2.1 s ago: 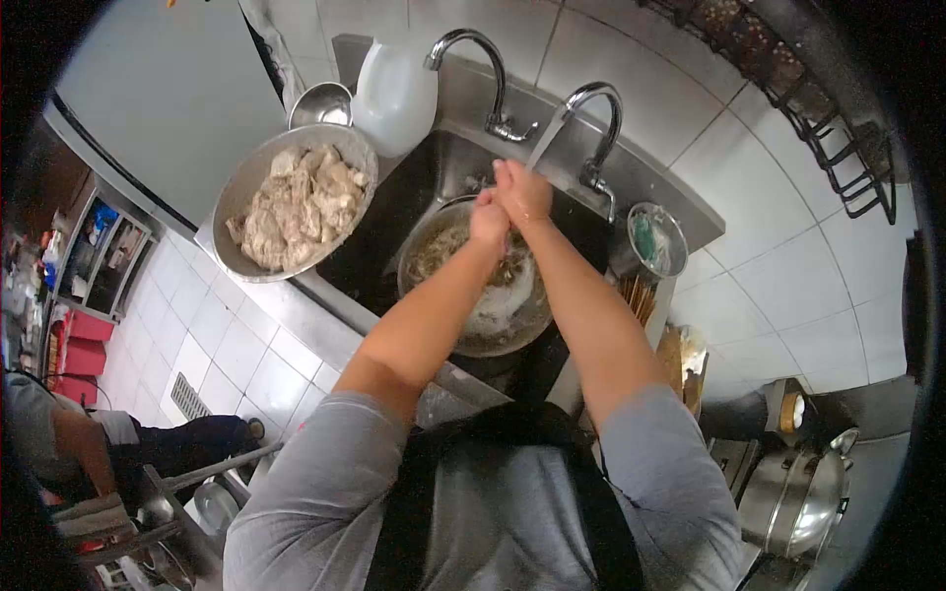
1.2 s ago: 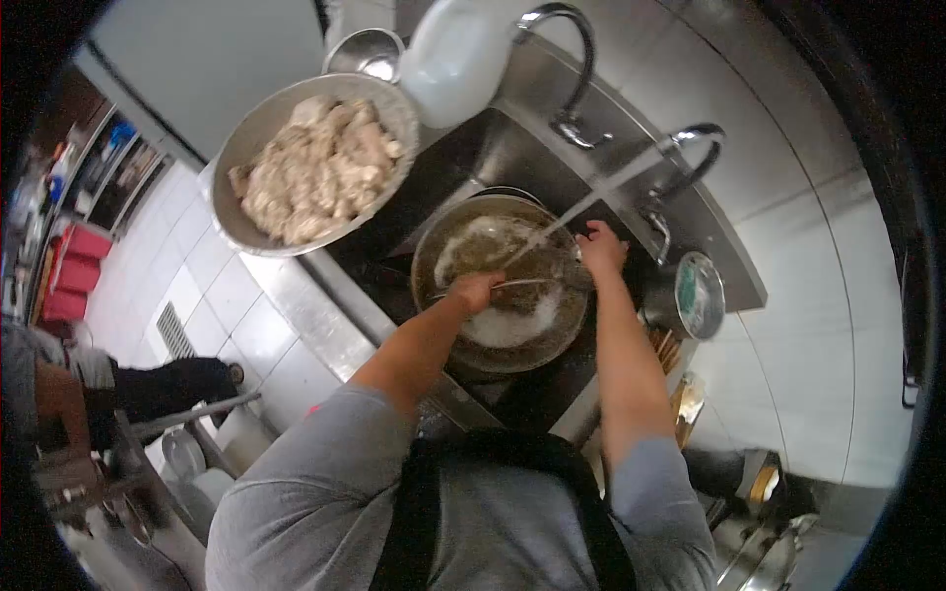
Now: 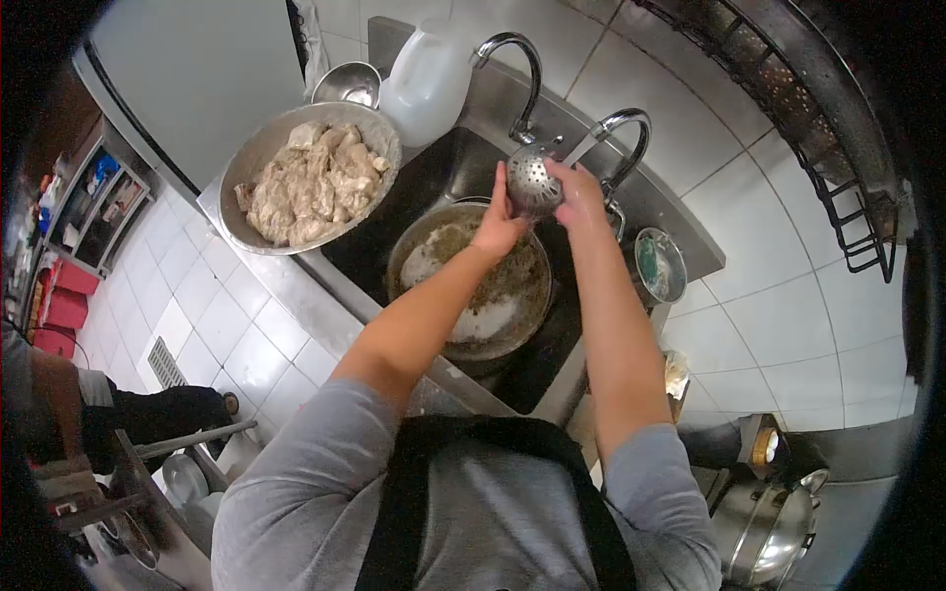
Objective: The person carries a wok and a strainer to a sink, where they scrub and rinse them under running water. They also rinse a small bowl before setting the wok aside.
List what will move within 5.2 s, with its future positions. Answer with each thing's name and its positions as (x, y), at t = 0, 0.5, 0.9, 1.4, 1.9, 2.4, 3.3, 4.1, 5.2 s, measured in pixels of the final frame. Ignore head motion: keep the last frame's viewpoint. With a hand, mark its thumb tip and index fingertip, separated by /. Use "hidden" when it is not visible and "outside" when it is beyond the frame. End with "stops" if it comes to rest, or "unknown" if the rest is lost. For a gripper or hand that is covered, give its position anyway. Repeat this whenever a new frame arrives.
perforated steel skimmer: (534, 180) (557, 195) (539, 210) (573, 190) (543, 175) (540, 187) (559, 179) (521, 174) (558, 198)
left hand: (527, 220)/(509, 164) (577, 160)/(568, 147) (549, 168)/(551, 158) (575, 156)/(568, 143) (556, 159)/(544, 143) (541, 149)/(526, 158) (572, 216)/(568, 205) (517, 216)/(522, 225) (527, 210)/(523, 221)
right hand: (551, 153)/(549, 153) (566, 162)/(559, 159) (540, 155)/(547, 151) (587, 150)/(559, 148) (562, 150)/(534, 150) (545, 144)/(537, 150) (550, 141)/(576, 140) (535, 161)/(542, 153) (552, 192)/(554, 182)

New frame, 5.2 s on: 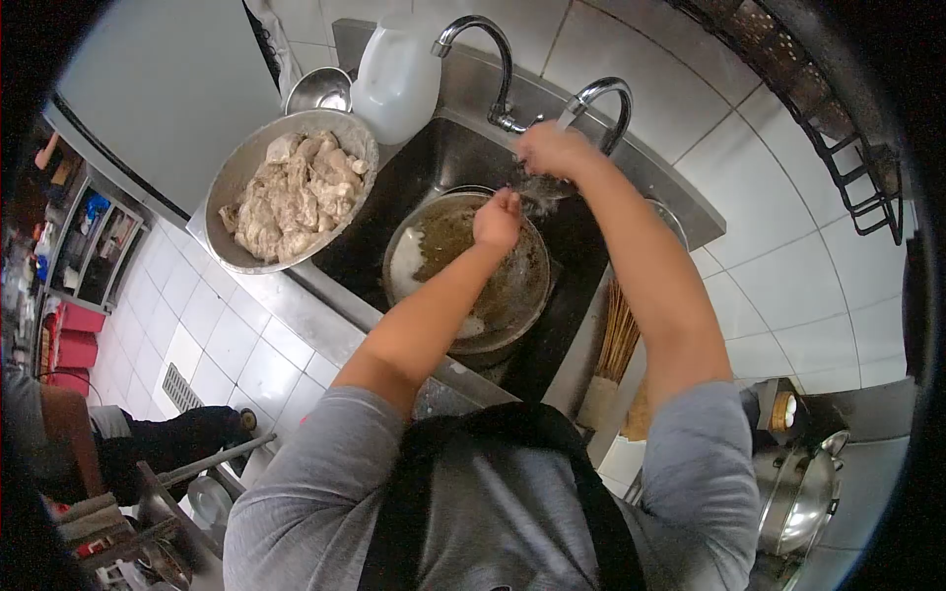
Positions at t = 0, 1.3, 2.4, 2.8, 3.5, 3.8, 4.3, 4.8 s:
perforated steel skimmer: (544, 179) (490, 117) hidden hidden hidden hidden hidden hidden
dark wok with tubular handle: (469, 275) (469, 275) (467, 277) (472, 275) (479, 270) (500, 263) (483, 309) (474, 294)
blue and green scouring sponge: (649, 236) (649, 236) (649, 236) (649, 236) (649, 236) (644, 233) (646, 239) (667, 227)
left hand: (514, 195)/(511, 206) (505, 127)/(512, 141) (420, 324)/(423, 307) unknown
right hand: (536, 174)/(536, 163) (521, 142)/(517, 135) unknown

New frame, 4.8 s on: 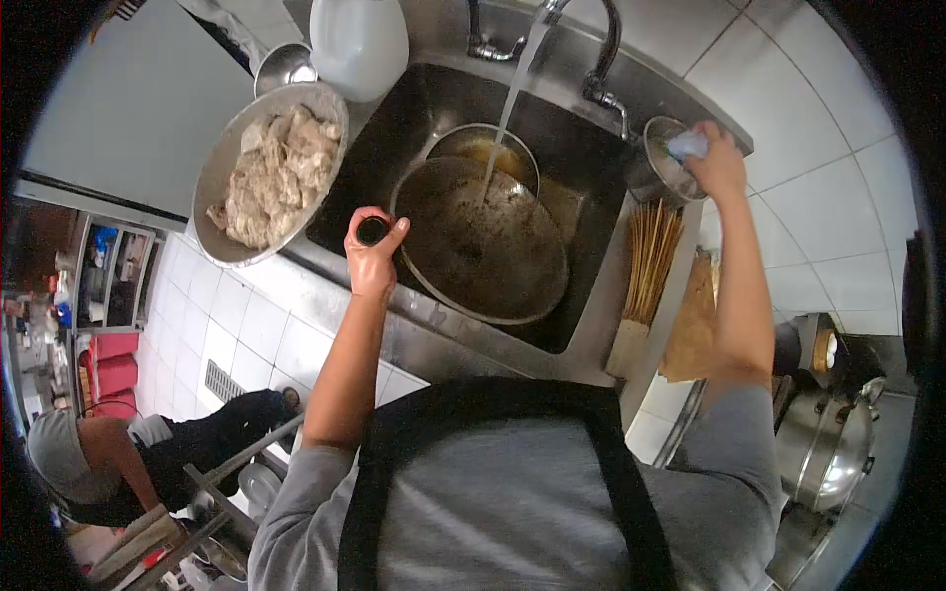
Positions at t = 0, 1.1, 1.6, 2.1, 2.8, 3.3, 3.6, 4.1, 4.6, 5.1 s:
dark wok with tubular handle: (480, 241) (462, 237) (441, 234) (447, 230) (449, 228) (445, 226) (447, 225) (446, 223) (428, 214) (420, 207)
blue and green scouring sponge: (686, 145) (462, 243) (494, 286) (425, 253) (410, 204) (397, 248) (534, 225) (464, 179) (436, 165) (377, 204)
left hand: (406, 222)/(388, 222) (397, 248)/(380, 243) (397, 244)/(379, 241) (397, 247)/(382, 243) (383, 247)/(367, 242) (384, 249)/(369, 246) (396, 251)/(380, 251) (395, 258)/(380, 256) (384, 256)/(370, 253) (377, 252)/(362, 245)
right hand: (690, 162)/(690, 134) (474, 249)/(471, 240) (488, 285)/(473, 265) (433, 266)/(423, 243) (415, 216)/(410, 197) (404, 261)/(401, 240) (535, 241)/(528, 225) (463, 189)/(476, 175) (423, 169)/(427, 163) (380, 208)/(380, 200)

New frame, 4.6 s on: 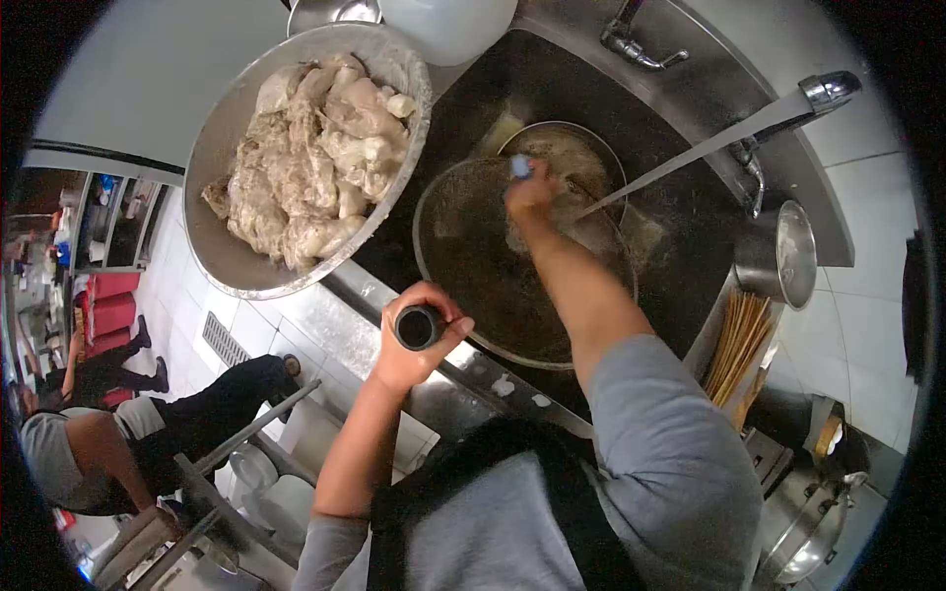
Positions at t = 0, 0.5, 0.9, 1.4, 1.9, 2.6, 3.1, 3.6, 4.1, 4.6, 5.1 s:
dark wok with tubular handle: (523, 262) (512, 245) (511, 245) (505, 244) (493, 237) (496, 237) (498, 235) (497, 232) (499, 235) (510, 236) (523, 252)
blue and green scouring sponge: (520, 168) (433, 200) (449, 188) (546, 222) (483, 197) (440, 224) (482, 169) (487, 164) (474, 178) (483, 299) (530, 270)
left hand: (458, 319)/(439, 314) (447, 309)/(430, 299) (451, 321)/(434, 311) (450, 322)/(435, 313) (440, 316)/(431, 307) (443, 314)/(432, 310) (442, 313)/(434, 309) (447, 317)/(440, 310) (449, 322)/(441, 315) (444, 320)/(438, 315) (439, 326)/(432, 316)
right hand: (503, 170)/(508, 162) (436, 206)/(438, 196) (445, 204)/(445, 192) (561, 236)/(552, 221) (486, 206)/(486, 186) (445, 226)/(434, 215) (490, 164)/(487, 163) (489, 175)/(490, 164) (485, 167)/(483, 166) (497, 313)/(484, 290) (521, 283)/(518, 274)

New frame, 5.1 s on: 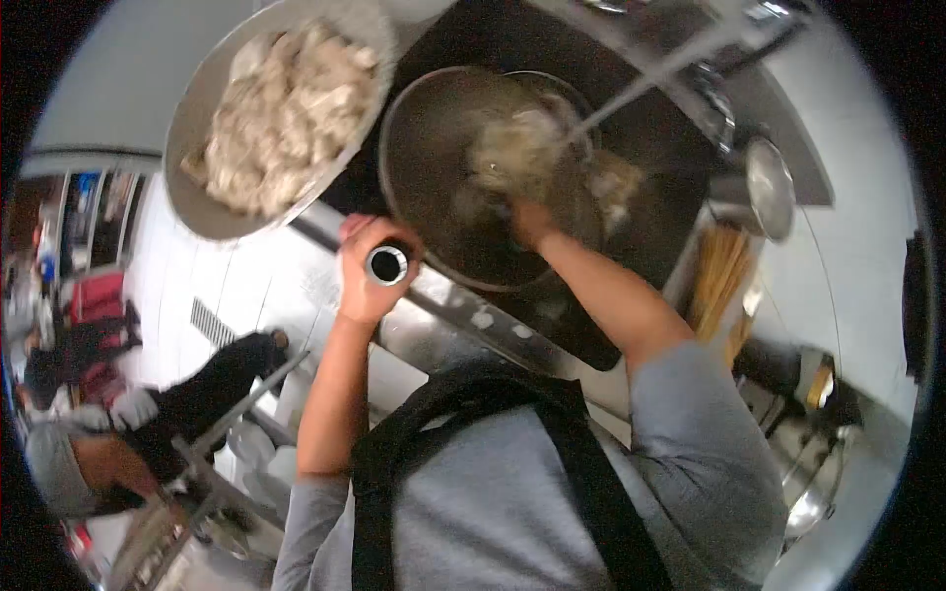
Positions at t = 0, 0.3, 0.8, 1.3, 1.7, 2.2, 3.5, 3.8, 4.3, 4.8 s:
dark wok with tubular handle: (489, 179) (511, 193) (646, 275) (620, 217) (543, 225) (489, 205) (463, 195) stops
blue and green scouring sponge: (504, 211) (619, 177) (780, 178) (779, 186) (763, 203) (558, 246) (525, 258) (530, 262) (532, 260) (503, 257)
left hand: (413, 256)/(405, 244) (436, 248)/(417, 231) (713, 112)/(688, 52) (545, 217)/(529, 196) (442, 259)/(420, 252) (414, 244)/(390, 235) (407, 222)/(384, 220) stops
right hand: (496, 224)/(492, 216) (634, 198)/(625, 173) (788, 194)/(792, 186) (760, 208)/(751, 198) (772, 180)/(781, 158) (560, 244)/(546, 225) (486, 237)/(479, 226) (480, 238)/(479, 228) (490, 252)/(498, 238) (504, 246)/(487, 239)

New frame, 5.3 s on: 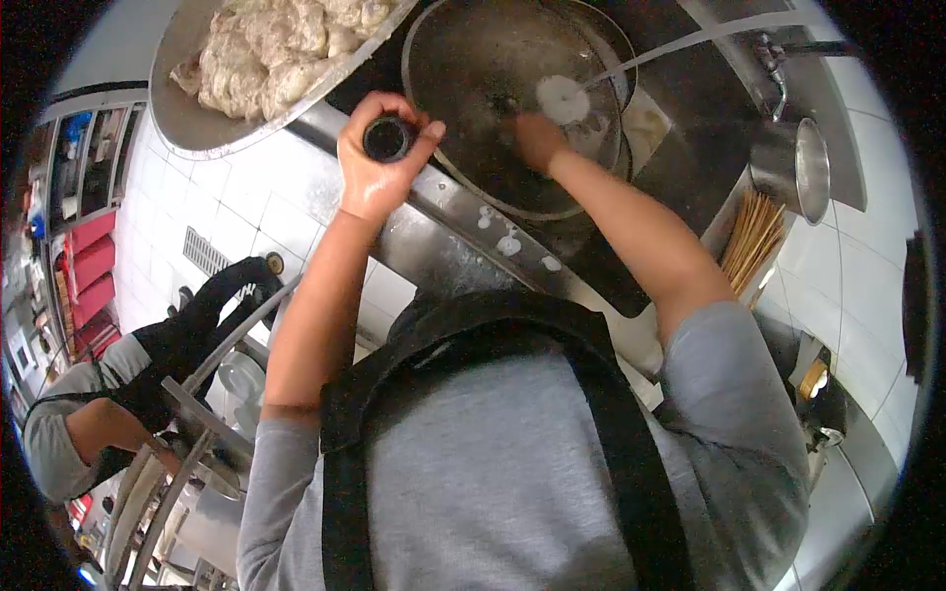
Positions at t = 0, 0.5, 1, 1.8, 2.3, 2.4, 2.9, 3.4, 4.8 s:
dark wok with tubular handle: (511, 106) (500, 94) (499, 85) (507, 78) (506, 73) (503, 75) (509, 76) (507, 77) (500, 73)
blue and green scouring sponge: (511, 130) (469, 112) (456, 118) (484, 53) (473, 64) (472, 56) (427, 64) (520, 34) (494, 48)
left hand: (439, 129)/(415, 121) (430, 123)/(404, 118) (432, 125)/(405, 119) (441, 133)/(415, 121) (446, 135)/(422, 123) (445, 137)/(421, 123) (447, 141)/(423, 126) (447, 144)/(423, 126) (451, 150)/(431, 133)
right hand: (522, 154)/(517, 144) (474, 118)/(473, 118) (465, 130)/(458, 131) (493, 62)/(486, 52) (479, 70)/(481, 72) (478, 61)/(481, 64) (436, 65)/(432, 58) (521, 54)/(517, 49) (488, 62)/(491, 63)

